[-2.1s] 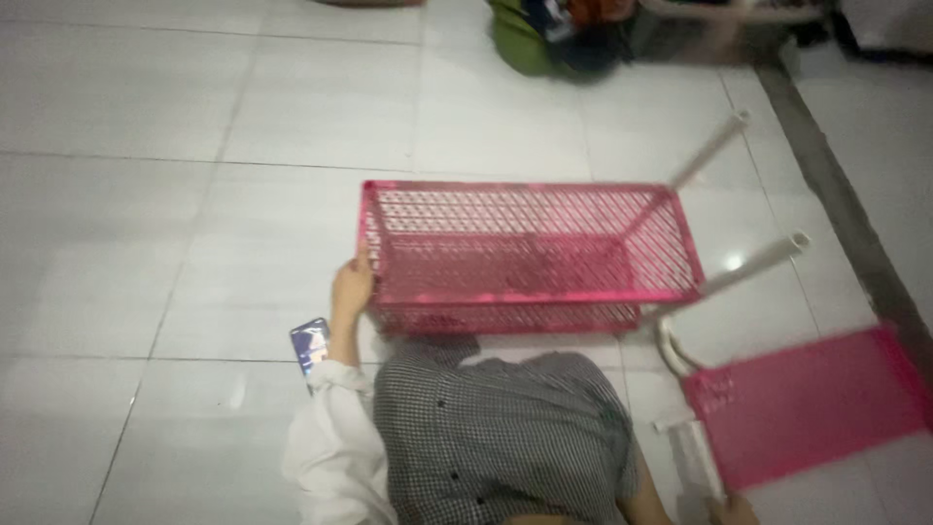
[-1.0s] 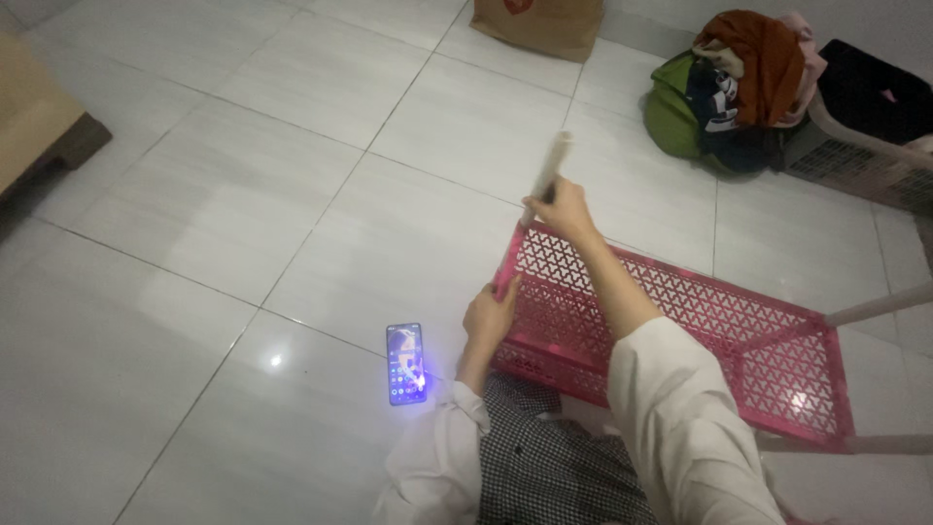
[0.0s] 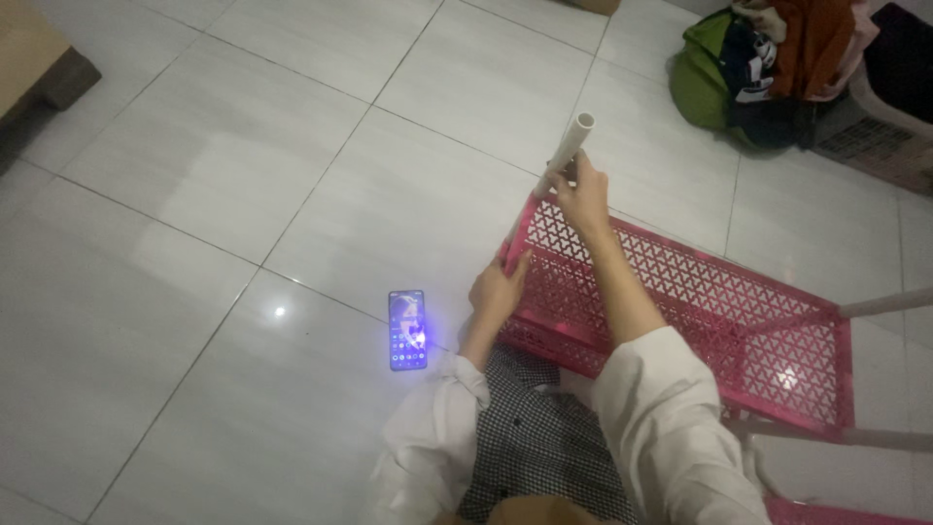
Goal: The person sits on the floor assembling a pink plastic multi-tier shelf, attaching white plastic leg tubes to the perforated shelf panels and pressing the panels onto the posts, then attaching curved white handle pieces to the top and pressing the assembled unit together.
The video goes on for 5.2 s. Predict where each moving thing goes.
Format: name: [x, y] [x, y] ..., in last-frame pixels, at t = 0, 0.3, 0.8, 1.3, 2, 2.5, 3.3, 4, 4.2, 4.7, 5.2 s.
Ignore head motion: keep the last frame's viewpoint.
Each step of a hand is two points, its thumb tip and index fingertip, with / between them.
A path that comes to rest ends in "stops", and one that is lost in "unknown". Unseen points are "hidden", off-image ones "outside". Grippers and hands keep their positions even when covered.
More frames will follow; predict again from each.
white plastic leg tube: hidden hidden hidden hidden [702, 516] [726, 441] [498, 268] [483, 255] [460, 253] hidden hidden
pink perforated shelf panel: [831, 513] [831, 513] [831, 513] [831, 513] [831, 513] [831, 513] [831, 513] [831, 513] [831, 513] outside outside
left hand: [529, 253]/[506, 262] [527, 253]/[507, 261] [527, 245]/[498, 255] [488, 249]/[472, 261] [465, 238]/[449, 258] [493, 241]/[495, 247] [464, 235]/[487, 224] [502, 238]/[500, 258] [479, 234]/[478, 248] [448, 193]/[447, 203] [428, 191]/[427, 207]
right hand: [550, 174]/[559, 160] [548, 175]/[553, 154] [538, 164]/[547, 146] [709, 451]/[724, 434] [709, 496]/[691, 494] [691, 472]/[694, 437] [494, 299]/[499, 276] [542, 328]/[559, 304] [649, 401]/[665, 389] outside outside

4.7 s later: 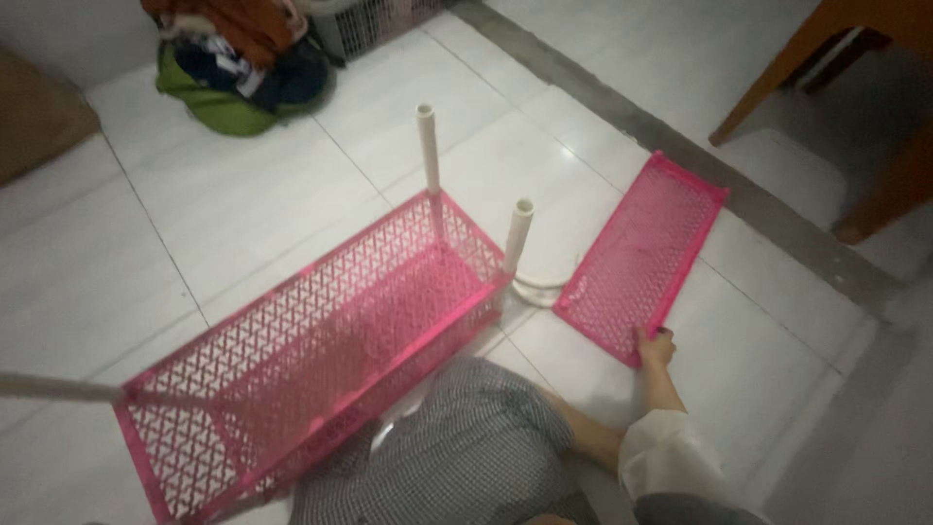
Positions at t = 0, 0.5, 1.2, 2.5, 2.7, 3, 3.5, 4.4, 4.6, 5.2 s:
pink perforated shelf panel: [641, 258] [641, 259] [720, 65] [225, 221] [226, 237] [217, 219] [231, 219] [243, 217] [263, 221] [266, 225]
left hand: [40, 487]/[59, 487] [20, 511]/[48, 516] [28, 506]/[75, 482] outside outside outside outside outside outside outside
right hand: [635, 315]/[667, 318] [645, 311]/[664, 313] [769, 171]/[797, 157] [526, 108]/[507, 6] [519, 45]/[500, 63] [512, 26]/[506, 54] [524, 32]/[516, 61] [520, 59]/[512, 86] [531, 75]/[524, 84] [529, 83]/[524, 96]

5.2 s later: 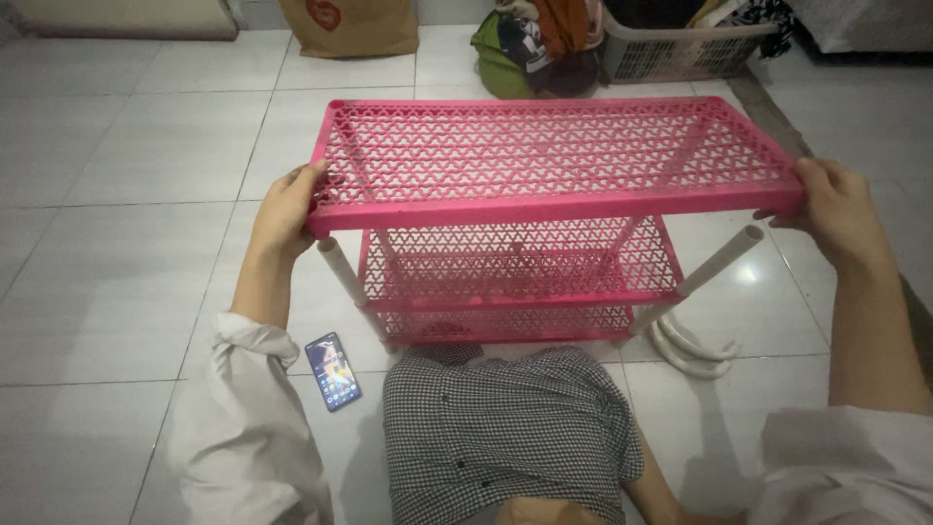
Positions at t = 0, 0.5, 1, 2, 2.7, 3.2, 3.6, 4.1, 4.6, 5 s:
pink perforated shelf panel: [542, 160] [549, 162] [544, 171] [545, 178] [545, 178] [537, 191] stops
left hand: [318, 163]/[334, 169] [328, 169]/[338, 170] [306, 134]/[320, 145] [333, 112]/[355, 121] [336, 112]/[361, 114] [316, 121]/[321, 120] [298, 214]/[320, 215] [312, 219]/[320, 215] stops
right hand: [803, 161]/[786, 171] [801, 166]/[788, 171] [788, 189]/[778, 190] [805, 200]/[780, 205] [821, 200]/[783, 205] [830, 215]/[776, 210] [806, 219]/[769, 214] [805, 217]/[764, 214] [795, 222]/[762, 220] [789, 231]/[783, 217]

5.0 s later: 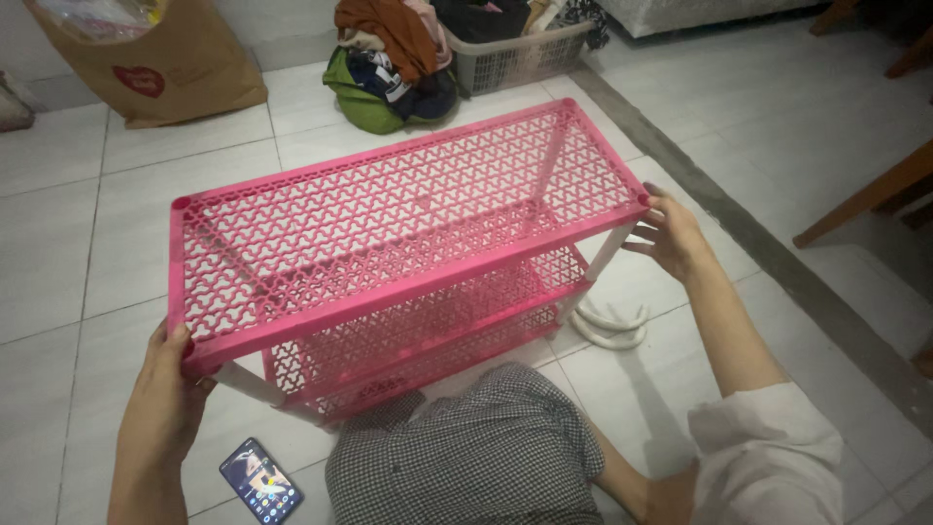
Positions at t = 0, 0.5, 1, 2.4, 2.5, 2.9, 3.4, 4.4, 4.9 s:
curved white handle: [612, 322] [612, 322] [612, 322] [612, 322] [612, 322] [612, 322] [608, 320] [705, 43] [646, 67]
left hand: [175, 327]/[191, 310] [155, 200]/[184, 209] [175, 202]/[182, 210] [167, 195]/[183, 211] [167, 192]/[185, 208] [60, 261]/[82, 249] [118, 294]/[108, 290] [196, 276]/[171, 272] [202, 267]/[176, 265]
right hand: [651, 201]/[644, 189] [579, 97]/[577, 96] [579, 99]/[571, 115] [572, 109]/[561, 122] [572, 107]/[559, 119] [657, 125]/[650, 113] [610, 326]/[606, 310] [726, 70]/[720, 61] [651, 76]/[650, 60]

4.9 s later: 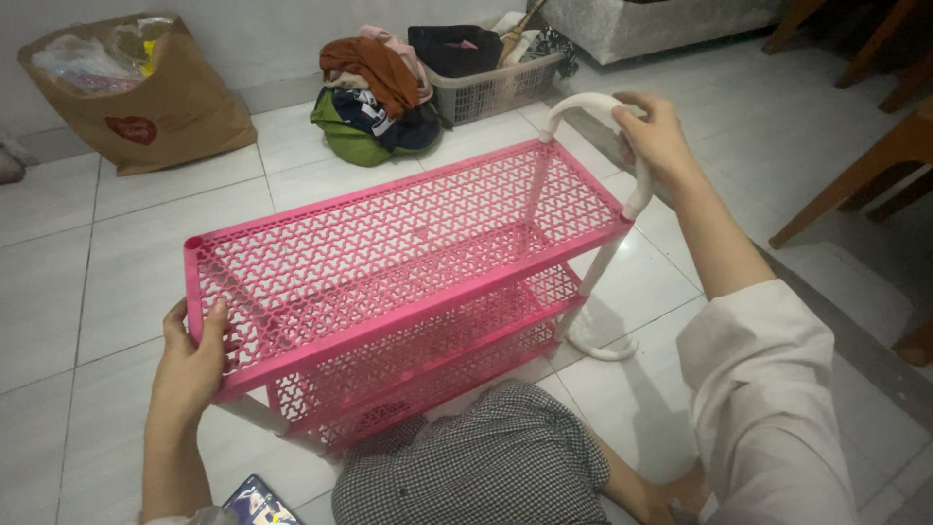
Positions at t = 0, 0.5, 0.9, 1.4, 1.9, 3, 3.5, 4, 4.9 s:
curved white handle: [609, 106] [606, 114] [603, 114] [595, 116] [603, 115] [598, 128] [602, 127] [606, 121] [604, 128]
left hand: [219, 305]/[192, 305] [224, 308]/[192, 307] [226, 312]/[179, 313] [233, 323]/[175, 319] [232, 313]/[185, 309] unknown
right hand: [616, 111]/[615, 96] [605, 120]/[608, 103] [606, 121]/[610, 103] [605, 128]/[612, 108] [611, 119]/[618, 102] [579, 125]/[567, 95] [585, 143]/[575, 116] [601, 135]/[597, 104] [606, 140]/[605, 112]

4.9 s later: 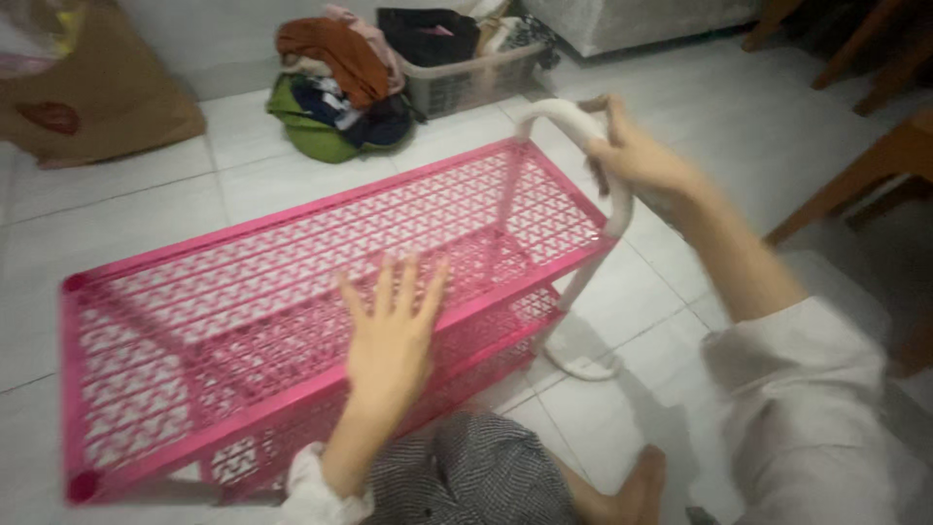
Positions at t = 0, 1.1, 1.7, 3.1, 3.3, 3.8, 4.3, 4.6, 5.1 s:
curved white handle: [586, 127] [587, 115] [580, 127] [549, 117] stops
curved white handle: [579, 369] [579, 369] [579, 369] hidden [109, 95] outside outside outside [0, 322]
left hand: [412, 330]/[441, 259] [420, 332]/[440, 248] [413, 329]/[440, 251] [173, 380]/[85, 325] [55, 403]/[13, 348] [49, 393]/[22, 363] [40, 414]/[28, 386] [84, 412]/[65, 388] [106, 412]/[77, 388]
right hand: [588, 141]/[587, 108] [533, 41]/[534, 33] [583, 12]/[565, 1] [540, 131]/[550, 115] [231, 170]/[240, 125] outside [41, 229]/outside [25, 231]/outside [39, 236]/[12, 216]

